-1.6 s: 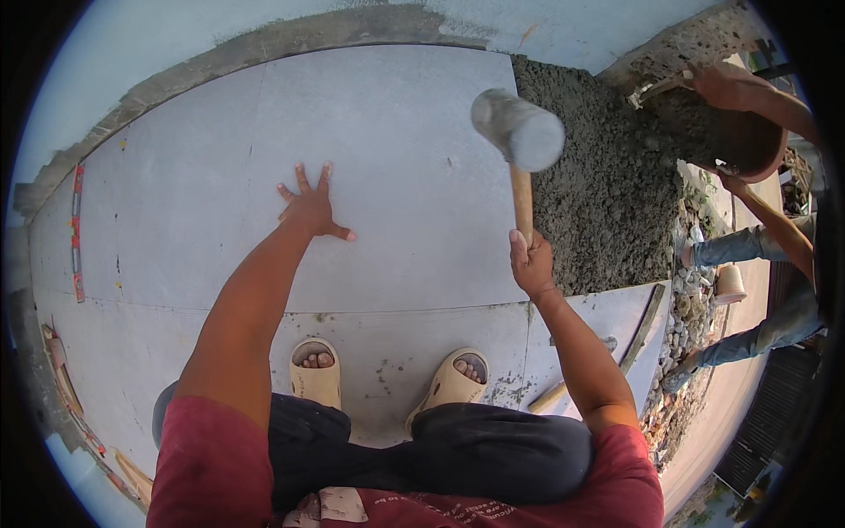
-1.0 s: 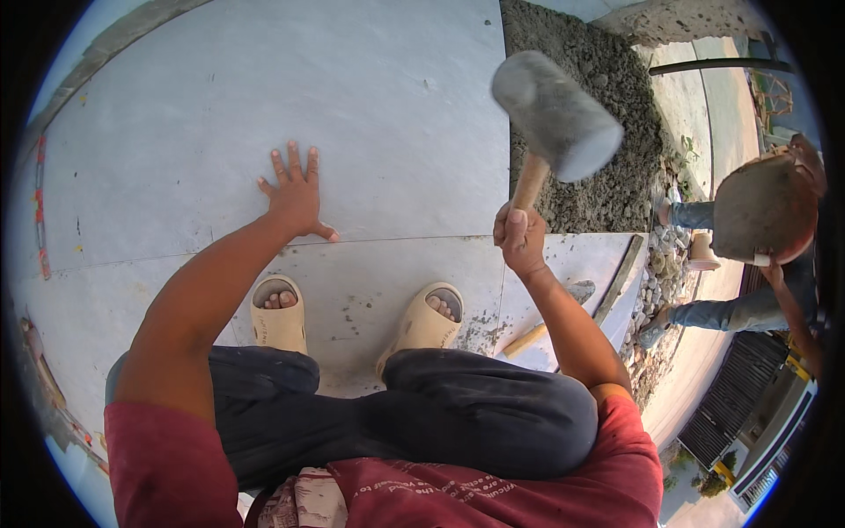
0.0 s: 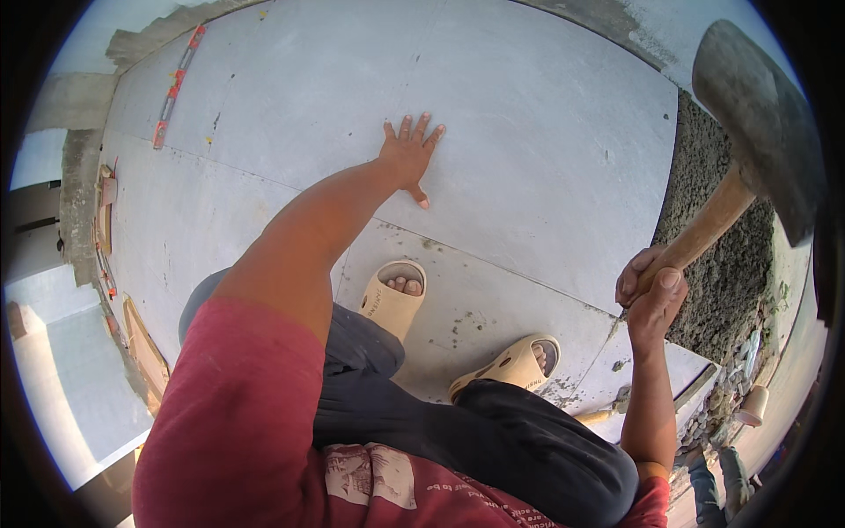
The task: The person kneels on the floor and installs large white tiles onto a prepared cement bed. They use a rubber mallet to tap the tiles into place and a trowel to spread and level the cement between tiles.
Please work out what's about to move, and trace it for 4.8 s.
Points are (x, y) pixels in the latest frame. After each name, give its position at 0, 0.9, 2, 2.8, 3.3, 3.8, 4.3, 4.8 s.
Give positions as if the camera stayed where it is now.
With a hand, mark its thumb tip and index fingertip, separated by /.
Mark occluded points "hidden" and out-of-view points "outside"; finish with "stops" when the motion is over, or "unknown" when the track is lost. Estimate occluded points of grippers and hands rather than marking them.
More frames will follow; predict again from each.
rubber mallet with wooden handle: (739, 178) (584, 81) (634, 20) (626, 109) (621, 171) (605, 208) (600, 210) (571, 259)
left hand: (425, 207)/(447, 131) (456, 255)/(416, 222) (522, 193)/(521, 120) (524, 192)/(520, 119) (521, 189)/(517, 114) (475, 245)/(490, 156) (469, 257)/(487, 167) (475, 258)/(491, 174)
right hand: (665, 268)/(632, 273) (616, 204)/(610, 228) (644, 110)/(635, 140) (634, 164)/(633, 186) (634, 236)/(633, 257) (616, 276)/(620, 302) (622, 269)/(619, 287) (591, 309)/(601, 319)

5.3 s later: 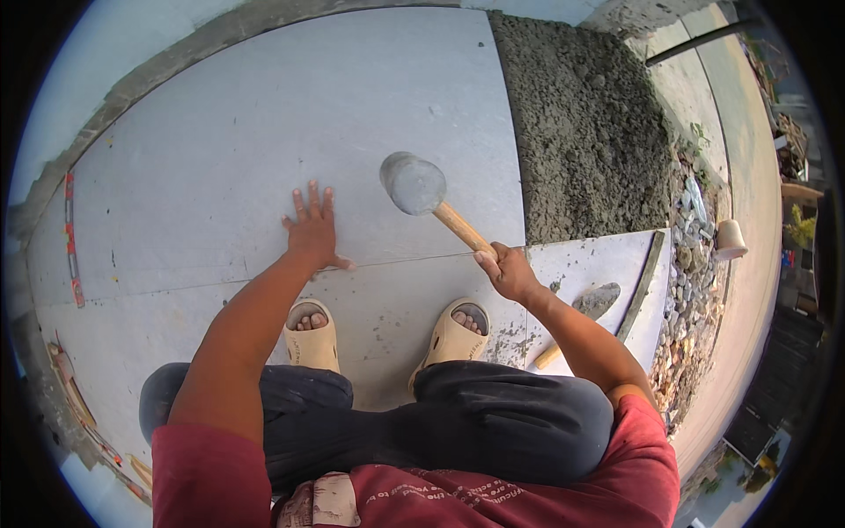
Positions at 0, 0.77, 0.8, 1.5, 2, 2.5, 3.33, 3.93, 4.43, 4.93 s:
rubber mallet with wooden handle: (437, 206) (444, 29) outside outside outside (415, 29) (363, 69) (371, 131) (412, 123) (412, 123)
small metal hatchet with dark handle: hidden hidden hidden hidden hidden hidden hidden (60, 418) (51, 270) (439, 36)
left hand: (351, 272)/(325, 191) (330, 197)/(291, 136) (330, 196)/(289, 135) unknown
right hand: (474, 253)/(491, 267) (489, 135)/(486, 171) (493, 111)/(485, 148) (452, 21)/(433, 52) (436, 47)/(430, 73) (456, 115)/(469, 149) (418, 136)/(435, 151) (436, 176)/(450, 167) (406, 187)/(417, 176) (462, 103)/(449, 104)

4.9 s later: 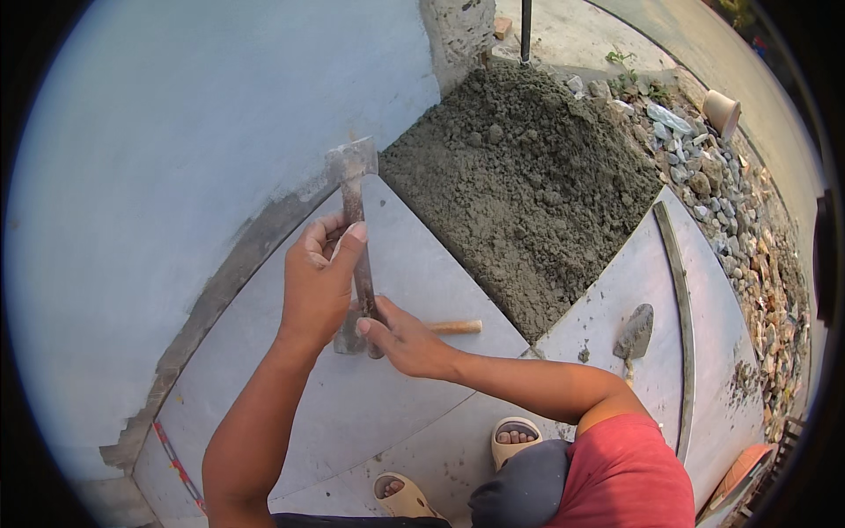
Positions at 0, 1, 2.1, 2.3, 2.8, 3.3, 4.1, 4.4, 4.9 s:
small metal hatchet with dark handle: (355, 218) (496, 101) (472, 106) (546, 78) (529, 74) (531, 88) (473, 94) (474, 102) (467, 103)
left hand: (355, 228)/(339, 216) (162, 44)/(176, 4) (170, 43)/(183, 2) (158, 48)/(173, 7) stops
right hand: (365, 321)/(366, 316) (491, 122)/(487, 140) (464, 113)/(448, 129) (505, 86)/(480, 101) (494, 85)/(471, 102) (491, 94)/(464, 111) (464, 106)/(446, 120) stops

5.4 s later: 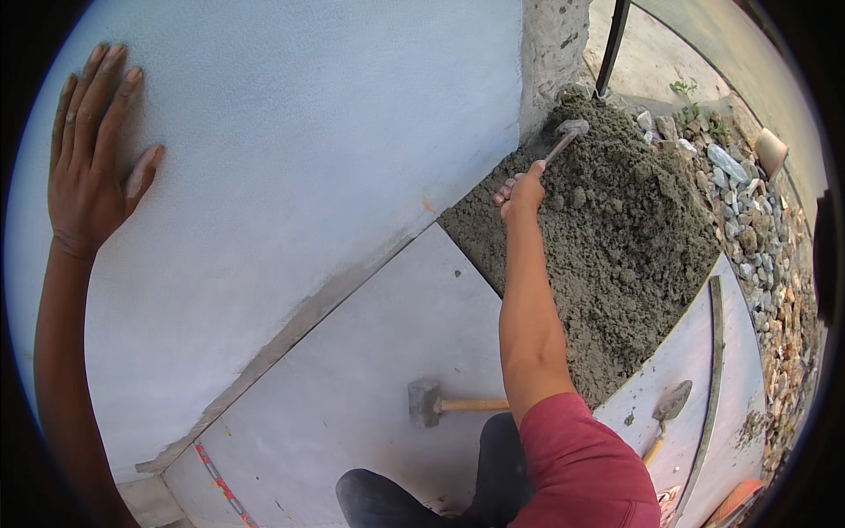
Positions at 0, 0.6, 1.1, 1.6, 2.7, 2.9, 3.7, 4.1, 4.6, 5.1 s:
small metal hatchet with dark handle: (560, 147) (558, 139) (634, 320) (615, 448) (614, 449) (611, 444) (608, 453) stops
cement trowel with yellow handle: (667, 413) (667, 413) (667, 413) (667, 413) (667, 413) (667, 413) (667, 413) (665, 398) (647, 363) (667, 410)
right hand: (544, 161)/(521, 179) (550, 148)/(531, 168) (622, 354)/(626, 368) (600, 468)/(604, 473) (595, 464)/(612, 458) (596, 463)/(610, 456) (618, 448)/(628, 448) (646, 435)/(657, 431) (649, 419)/(659, 413) (651, 441)/(664, 439)

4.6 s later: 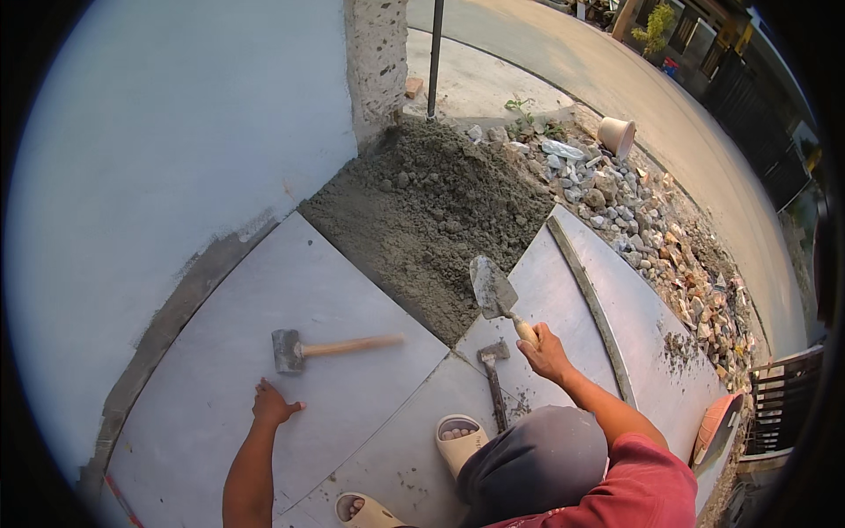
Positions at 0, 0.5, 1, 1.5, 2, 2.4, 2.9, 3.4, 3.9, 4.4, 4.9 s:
rubber mallet with wooden handle: (316, 350) (312, 349) (319, 348) (338, 333) (251, 171) (227, 227) (244, 215) (208, 197) (192, 298) (217, 299) (327, 332)
cement trowel with yellow handle: (502, 301) (560, 358) (566, 353) stops
left hand: (303, 407)/(258, 377) (305, 365)/(275, 357) (301, 350)/(276, 348) (301, 361)/(273, 357) (319, 380)/(273, 346) unknown
right hand: (523, 344)/(534, 339) (550, 383)/(565, 378) (402, 358)/(400, 333) (390, 358)/(408, 357) (306, 270)/(322, 277) (283, 281)/(302, 286) (300, 283)/(320, 287) (276, 270)/(296, 285) (262, 326)/(284, 326) (289, 329)/(320, 336) (384, 350)/(411, 347)

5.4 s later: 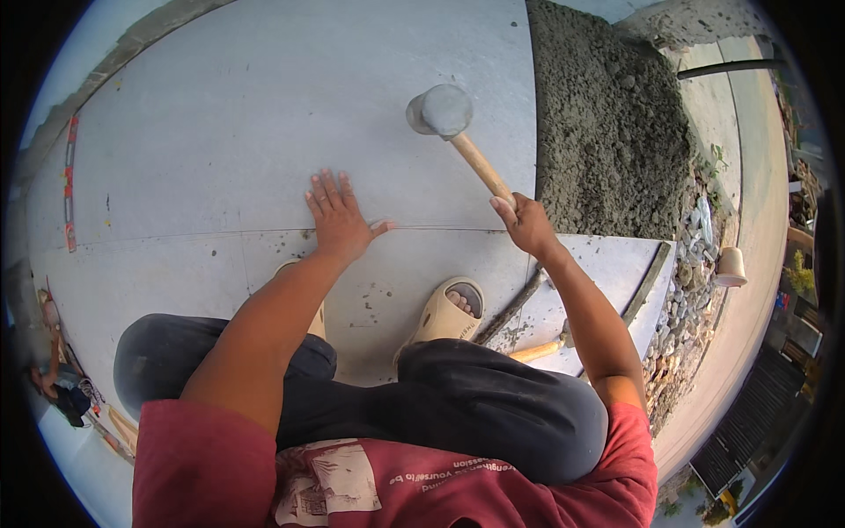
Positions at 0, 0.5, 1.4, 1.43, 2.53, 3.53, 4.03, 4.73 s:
rubber mallet with wooden handle: (458, 137) outside outside outside outside outside (436, 32) (434, 40)
left hand: (394, 224)/(342, 173) (370, 175)/(306, 151) (368, 176)/(307, 148) (366, 174)/(307, 145) (416, 131)/(400, 70) (384, 85)/(338, 36) (353, 80)/(315, 37) (440, 136)/(451, 110)
right hand: (500, 194)/(515, 209) (515, 64)/(487, 88) (408, 17)/(430, 48) (409, 8)/(430, 36) (466, 49)/(456, 72) (383, 14)/(393, 31) (440, 105)/(451, 99) (490, 305)/(495, 317)

